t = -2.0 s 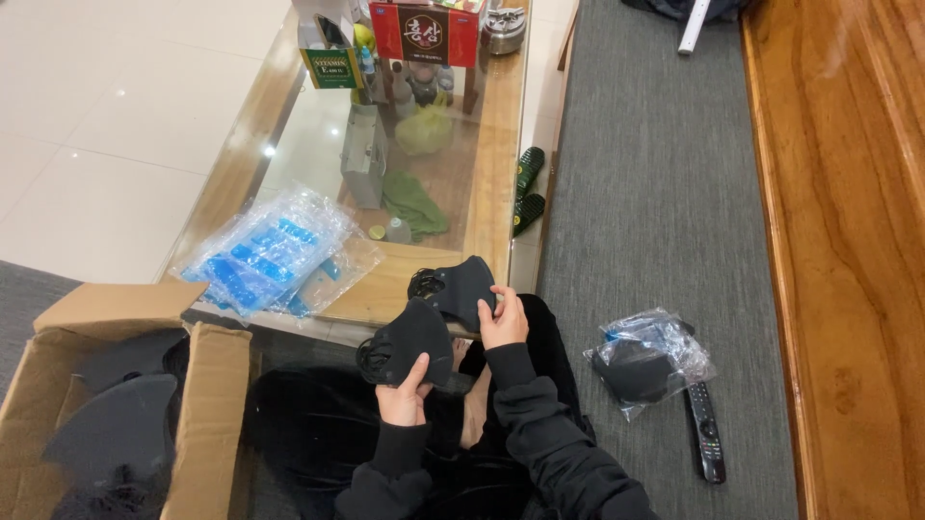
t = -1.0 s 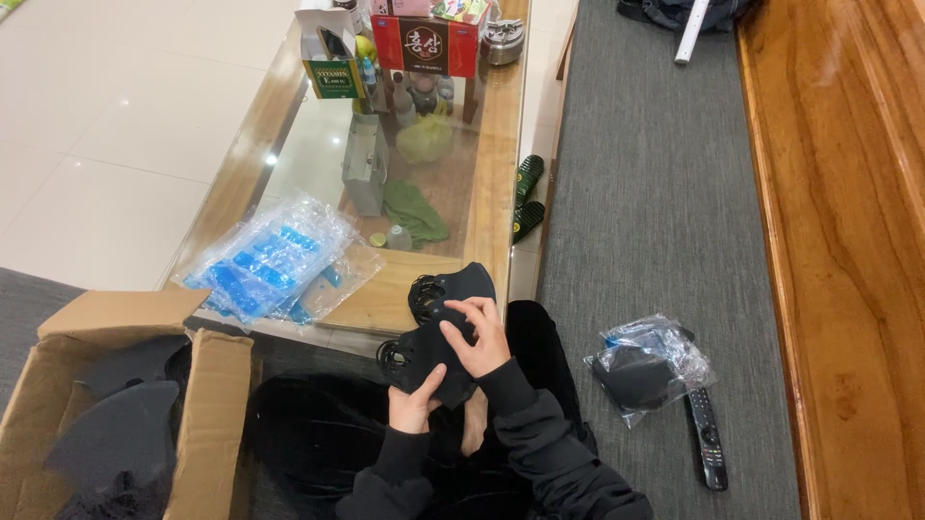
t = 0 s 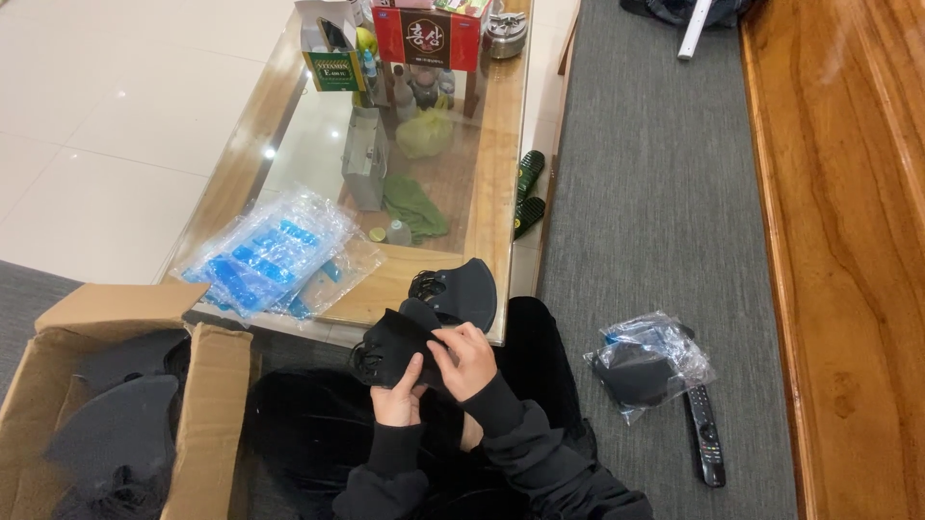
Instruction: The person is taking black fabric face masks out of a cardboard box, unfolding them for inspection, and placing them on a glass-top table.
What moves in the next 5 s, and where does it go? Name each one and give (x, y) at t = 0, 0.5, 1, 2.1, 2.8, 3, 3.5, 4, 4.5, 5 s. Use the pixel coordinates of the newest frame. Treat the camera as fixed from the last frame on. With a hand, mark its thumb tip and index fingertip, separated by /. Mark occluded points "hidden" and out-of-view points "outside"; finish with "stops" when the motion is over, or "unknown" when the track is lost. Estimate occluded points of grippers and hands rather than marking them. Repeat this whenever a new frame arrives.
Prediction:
stack of black face masks: (399, 347) (387, 350) (400, 349) (413, 350) (419, 359) (406, 355) (400, 349) (375, 353) (387, 351) (393, 350)
black face mask: (399, 345) (459, 295) (458, 295) (464, 290) (464, 290) (464, 290) (464, 290) hidden hidden hidden
black face mask: hidden hidden hidden hidden (424, 354) (410, 350) (402, 347) (456, 299) stops
left hand: (416, 362)/(408, 352) (400, 364)/(384, 350) (412, 364)/(401, 352) (423, 364)/(414, 353) (435, 369)/(425, 357) (421, 364)/(410, 352) (418, 366)/(402, 350) (389, 365)/(371, 356) (401, 367)/(383, 352) (407, 367)/(388, 352)
right hand: (433, 347)/(433, 335) (483, 307)/(483, 306) (480, 309)/(491, 294) (465, 314)/(467, 300) (442, 332)/(441, 324) (433, 347)/(437, 328) (441, 340)/(437, 329) (481, 308)/(490, 299) (481, 309)/(493, 288) (479, 310)/(487, 291)

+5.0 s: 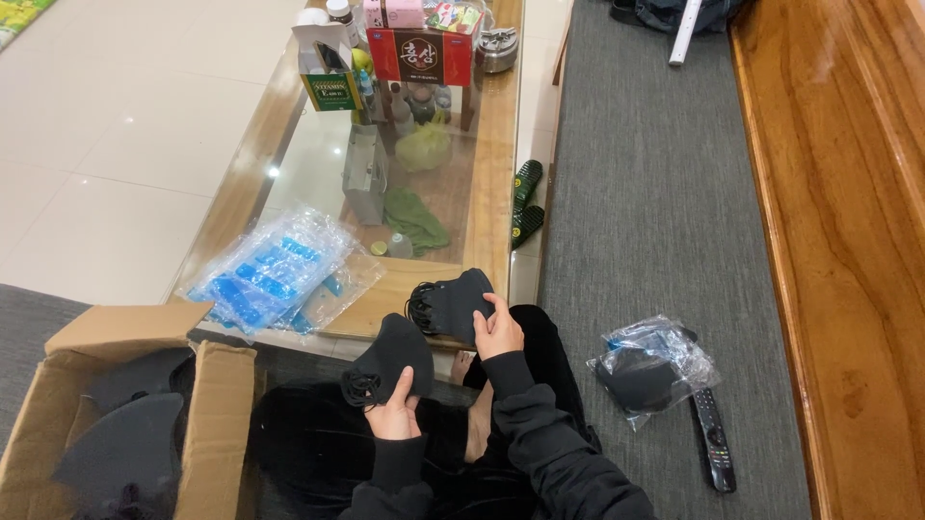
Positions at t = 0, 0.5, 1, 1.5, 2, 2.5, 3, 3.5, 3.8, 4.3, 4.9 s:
stack of black face masks: (393, 360) (401, 358) (424, 366) (413, 366) (399, 358) (379, 361) (395, 359) (412, 358) (416, 362) (427, 366) (399, 358)
black face mask: hidden hidden hidden (414, 362) (400, 356) (452, 304) (456, 304) stops
left hand: (408, 376)/(389, 362) (412, 374)/(400, 361) (437, 380)/(426, 364) (430, 377)/(420, 365) (419, 376)/(405, 363) (393, 374)/(377, 363) (411, 376)/(396, 362) (424, 372)/(411, 360) (426, 373)/(416, 363) (440, 381)/(431, 372) (417, 372)/(406, 362)
right hand: (479, 317)/(485, 297) (481, 316)/(487, 297) (440, 334)/(439, 311) (432, 348)/(436, 335) (433, 356)/(432, 343) (475, 316)/(483, 309) (481, 317)/(490, 302) (480, 318)/(490, 298) (485, 314)/(490, 298) (445, 336)/(443, 318) (430, 363)/(431, 346)

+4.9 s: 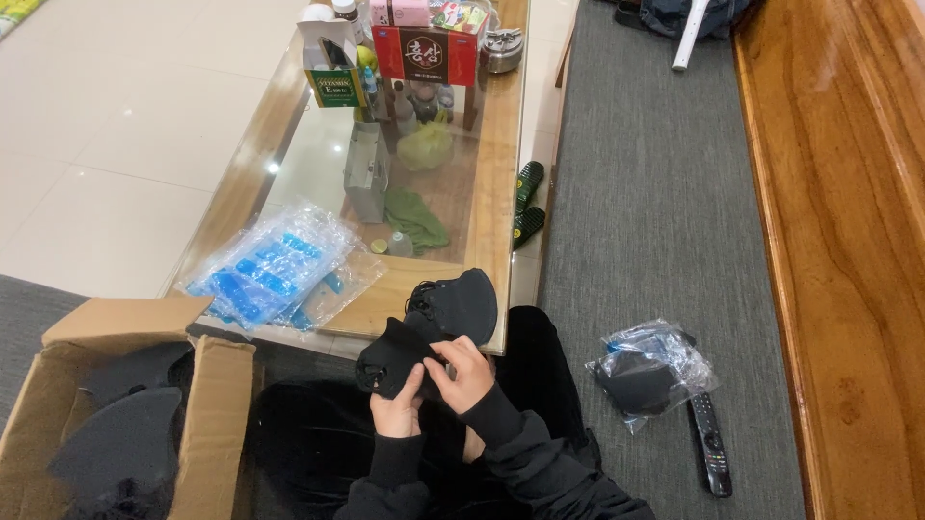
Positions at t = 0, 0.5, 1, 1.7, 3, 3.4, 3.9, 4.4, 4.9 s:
stack of black face masks: (399, 358) (381, 360) (396, 361) (405, 361) (420, 370) (395, 360) (388, 362) (392, 362) (399, 361)
black face mask: (399, 357) (452, 304) (456, 306) (456, 304) (458, 301) (458, 301) hidden hidden hidden
black face mask: hidden hidden hidden hidden (421, 368) (396, 358) (441, 301) (453, 306) (454, 305)
left hand: (417, 373)/(406, 362) (398, 374)/(382, 363) (413, 376)/(397, 362) (417, 376)/(406, 362) (432, 380)/(422, 370) (411, 372)/(400, 363) (405, 377)/(390, 366) (410, 378)/(394, 364) (413, 376)/(399, 366)
right hand: (430, 364)/(431, 347) (474, 317)/(482, 309) (480, 318)/(492, 303) (475, 320)/(484, 303) (442, 344)/(442, 332) (428, 369)/(428, 355) (467, 320)/(473, 311) (476, 322)/(487, 302) (474, 325)/(482, 298)

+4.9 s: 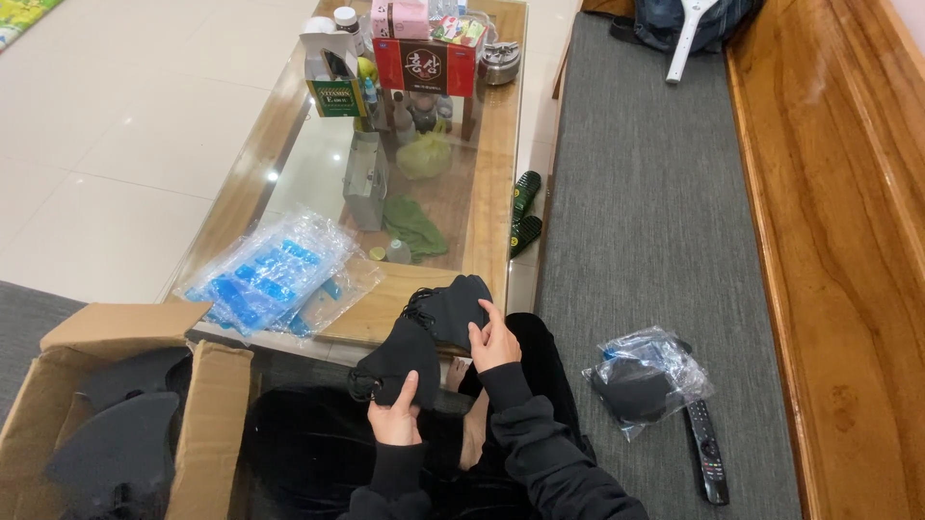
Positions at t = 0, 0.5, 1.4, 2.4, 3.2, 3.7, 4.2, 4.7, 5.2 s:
stack of black face masks: (399, 364) (406, 363) (409, 370) (388, 365) (400, 363) (401, 363) (422, 370) (418, 374) (398, 364)
black face mask: hidden hidden (411, 366) (452, 309) stops
black face mask: hidden hidden hidden hidden hidden hidden hidden (419, 371) (399, 360)
left hand: (412, 380)/(399, 370) (416, 378)/(410, 370) (425, 381)/(417, 374) (401, 379)/(387, 366) (411, 377)/(401, 367) (408, 377)/(402, 369) (428, 381)/(425, 371) (427, 380)/(423, 374) (417, 381)/(405, 366)
right hand: (473, 328)/(481, 302) (469, 326)/(471, 309) (433, 359)/(436, 347) (477, 324)/(487, 307) (475, 326)/(480, 304) (475, 326)/(481, 304) (442, 343)/(441, 322) (437, 354)/(440, 346) (431, 363)/(429, 350)

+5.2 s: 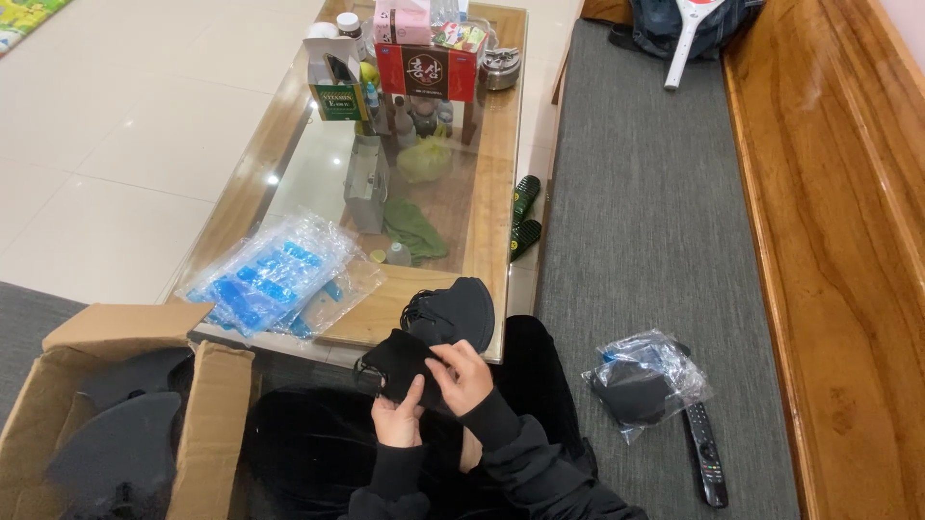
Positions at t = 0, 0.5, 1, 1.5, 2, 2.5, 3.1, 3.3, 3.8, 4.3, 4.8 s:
stack of black face masks: (399, 367) (382, 368) (394, 367) (399, 366) (404, 364) (424, 370) (421, 375) (403, 370) (393, 373) (386, 368) (399, 365)
black face mask: (400, 363) (452, 316) (454, 313) (456, 313) (458, 313) (460, 308) (460, 308) (460, 308) (460, 308) hidden hidden
black face mask: hidden hidden hidden hidden hidden hidden (422, 372) (404, 366) (401, 361) (453, 314) (455, 313)
left hand: (418, 384)/(406, 369) (392, 383)/(378, 372) (403, 384)/(389, 373) (407, 383)/(395, 373) (411, 382)/(401, 373) (428, 385)/(421, 374) (429, 385)/(424, 377) (412, 382)/(404, 375) (411, 384)/(398, 369) (400, 385)/(386, 372) (410, 384)/(404, 375)
right hand: (432, 366)/(430, 353) (474, 326)/(485, 313) (474, 330)/(488, 303) (473, 332)/(479, 309) (473, 331)/(480, 309) (443, 344)/(445, 319) (439, 351)/(441, 343) (429, 369)/(432, 356) (437, 356)/(435, 345) (472, 327)/(487, 312) (472, 331)/(481, 308)

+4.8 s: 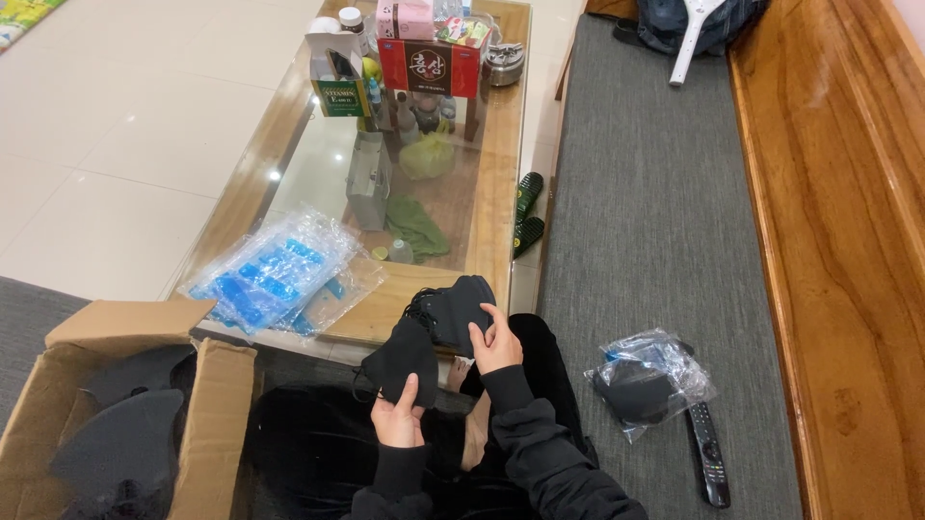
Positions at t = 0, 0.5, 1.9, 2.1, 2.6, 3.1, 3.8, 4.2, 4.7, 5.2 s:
black face mask: hidden hidden (397, 363) (402, 360) (456, 313) (456, 313) (457, 313) (463, 307) (463, 307) hidden
black face mask: hidden hidden hidden hidden (393, 369) (398, 367) (408, 364) (410, 362) (411, 349) (454, 313)
right hand: (474, 329)/(483, 306) (473, 327)/(480, 309) (432, 368)/(432, 358) (440, 355)/(437, 345) (477, 329)/(483, 318) (478, 330)/(489, 307) (477, 331)/(477, 312) (443, 352)/(443, 343) (438, 355)/(438, 347) (474, 325)/(491, 300)

